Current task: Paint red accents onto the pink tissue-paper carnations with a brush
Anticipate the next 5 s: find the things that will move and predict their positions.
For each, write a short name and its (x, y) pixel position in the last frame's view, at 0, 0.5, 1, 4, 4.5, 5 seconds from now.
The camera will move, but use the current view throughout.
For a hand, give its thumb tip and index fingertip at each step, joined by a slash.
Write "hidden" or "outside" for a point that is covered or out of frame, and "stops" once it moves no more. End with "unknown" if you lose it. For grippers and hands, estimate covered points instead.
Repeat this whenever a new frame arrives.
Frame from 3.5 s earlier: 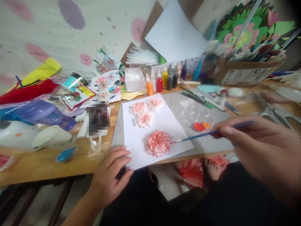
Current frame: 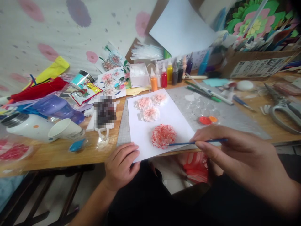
thin blue paintbrush: (198, 143) (198, 140) (199, 140) hidden hidden (238, 72)
white paper sheet with pink tissue carnations: (159, 124) (159, 124) (159, 124) (153, 128) (154, 124) (153, 123)
left hand: (136, 157)/(140, 153) (136, 157)/(139, 153) (137, 157)/(140, 153) (124, 162)/(132, 154) (128, 148)/(132, 143) (126, 148)/(128, 140)

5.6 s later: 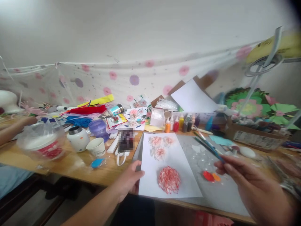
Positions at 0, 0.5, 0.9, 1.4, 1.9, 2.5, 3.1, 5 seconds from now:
thin blue paintbrush: (211, 148) (242, 148) (234, 146) (204, 142) (189, 141) (216, 173) (205, 177) (241, 176)
white paper sheet with pink tissue carnations: (165, 163) (162, 165) (149, 172) (135, 176) (132, 181) (164, 178) (170, 170) (163, 167)
left hand: (149, 172)/(146, 166) (143, 175)/(143, 166) (126, 170)/(127, 169) (113, 161)/(114, 158) (118, 144)/(115, 144) (170, 128)/(169, 127) (181, 136)/(180, 135) unknown
right hand: (224, 163)/(221, 157) (250, 169)/(243, 159) (251, 171)/(245, 160) (202, 153)/(198, 147) (178, 148)/(179, 137) (208, 186)/(209, 194) (200, 186)/(203, 199) (223, 181)/(226, 186)

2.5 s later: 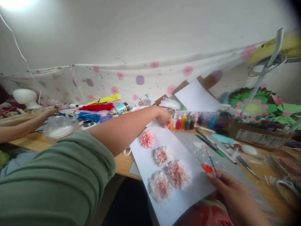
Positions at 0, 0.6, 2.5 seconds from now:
thin blue paintbrush: (212, 163) (203, 168) (233, 164)
white paper sheet with pink tissue carnations: (166, 168) (171, 162) (165, 157)
left hand: (172, 124)/(171, 124) (182, 133)/(181, 132) unknown
right hand: (204, 173)/(206, 182) (197, 175)/(200, 186) (217, 168)/(220, 173)

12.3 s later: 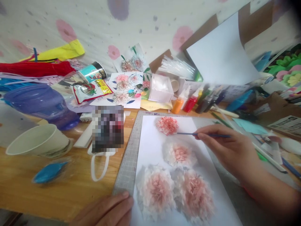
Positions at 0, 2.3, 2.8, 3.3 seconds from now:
thin blue paintbrush: (202, 134) (192, 141) (189, 141) (191, 138)
right hand: (200, 134)/(199, 134) (190, 142)/(186, 141) (190, 143)/(185, 142) (192, 141)/(187, 138)

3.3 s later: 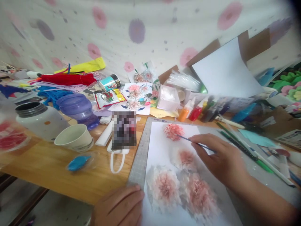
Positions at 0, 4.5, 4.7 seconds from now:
thin blue paintbrush: (196, 143) hidden outside

